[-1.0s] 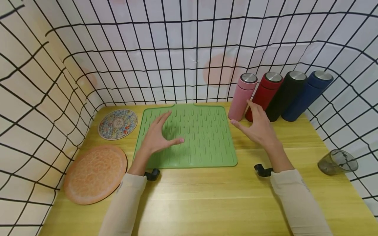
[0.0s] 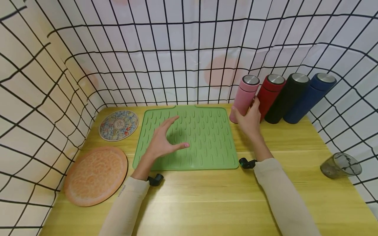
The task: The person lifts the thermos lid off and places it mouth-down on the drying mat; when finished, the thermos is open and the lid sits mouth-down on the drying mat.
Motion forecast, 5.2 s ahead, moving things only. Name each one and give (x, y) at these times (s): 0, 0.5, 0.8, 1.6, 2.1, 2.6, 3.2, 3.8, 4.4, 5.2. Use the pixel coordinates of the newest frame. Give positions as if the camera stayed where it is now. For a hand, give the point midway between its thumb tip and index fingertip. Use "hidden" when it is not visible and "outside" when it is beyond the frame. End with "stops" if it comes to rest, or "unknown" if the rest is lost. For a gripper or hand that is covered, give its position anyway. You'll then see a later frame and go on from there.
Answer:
pink thermos body: (242, 104) (242, 102) (240, 106) (226, 123) (214, 134) (212, 145) (216, 145) (219, 133) (216, 136) (216, 139)
pink thermos lid: (250, 83) (249, 82) (246, 85) (219, 102) (196, 124) (190, 138) (192, 133) (196, 125) (192, 129) (191, 131)
left hand: (187, 129) (192, 131) (196, 131) (202, 127) (199, 126) (200, 135) (198, 131) (198, 125) (194, 126) (197, 129)
right hand: (246, 101) (246, 97) (244, 99) (228, 116) (212, 134) (208, 146) (210, 143) (214, 136) (210, 138) (210, 140)

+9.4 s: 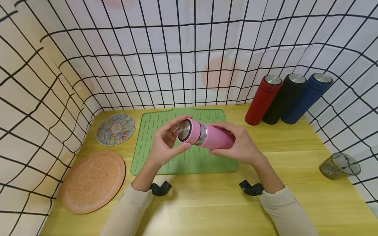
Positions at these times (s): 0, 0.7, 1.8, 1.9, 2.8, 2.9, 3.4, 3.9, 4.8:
pink thermos body: (217, 138) (240, 113) (242, 101) (242, 101) stops
pink thermos lid: (188, 131) (175, 125) (152, 134) (150, 134) (146, 138) stops
left hand: (191, 130) (178, 124) (158, 131) (155, 131) (151, 133) (151, 132) (152, 128) (160, 126) (175, 128)
right hand: (212, 138) (237, 112) (244, 94) (243, 94) (244, 99) (244, 100) (257, 104) (268, 102) (266, 96)

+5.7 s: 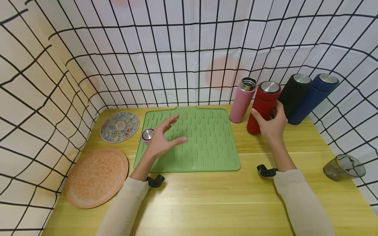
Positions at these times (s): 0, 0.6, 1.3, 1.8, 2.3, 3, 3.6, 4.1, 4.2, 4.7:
red thermos body: (261, 113) (241, 123) (216, 133) (217, 135) (213, 131) (215, 131) (217, 129) stops
red thermos lid: (269, 90) (238, 98) (197, 118) (195, 124) (193, 121) (191, 126) (191, 123) stops
left hand: (185, 126) (191, 124) (200, 117) (202, 123) (199, 120) (197, 125) (196, 119) stops
right hand: (264, 103) (241, 113) (211, 127) (210, 133) (207, 131) (209, 131) (210, 129) stops

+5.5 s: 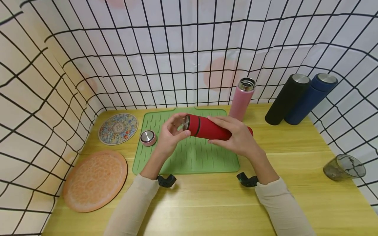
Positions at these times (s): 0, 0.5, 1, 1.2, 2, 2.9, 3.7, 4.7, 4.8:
red thermos body: (218, 130) (218, 130) (218, 131) (218, 131) (219, 131) (233, 116) (258, 105) (262, 99) (262, 99)
red thermos lid: (191, 125) (192, 125) (192, 126) (191, 126) (191, 125) (178, 120) (169, 124) (170, 132) (170, 133)
left hand: (192, 123) (193, 124) (192, 124) (193, 123) (195, 123) (182, 120) (173, 123) (175, 130) (175, 130)
right hand: (211, 131) (212, 131) (212, 131) (211, 132) (212, 131) (234, 117) (261, 100) (267, 91) (267, 91)

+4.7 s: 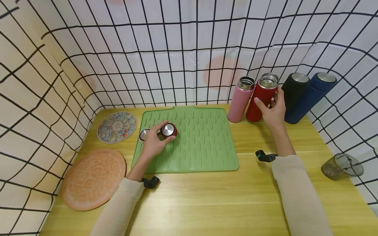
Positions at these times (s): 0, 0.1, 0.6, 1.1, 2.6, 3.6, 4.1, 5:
black thermos with lid: (292, 93) (292, 93) (292, 93) (292, 93) (292, 93) (288, 99) (287, 101) (262, 116)
left hand: (174, 129) (174, 129) (175, 132) (176, 133) (179, 129) (187, 126) (190, 127) (194, 126)
right hand: (266, 90) (267, 90) (265, 91) (267, 92) (282, 99) (291, 97) (289, 98) (262, 112)

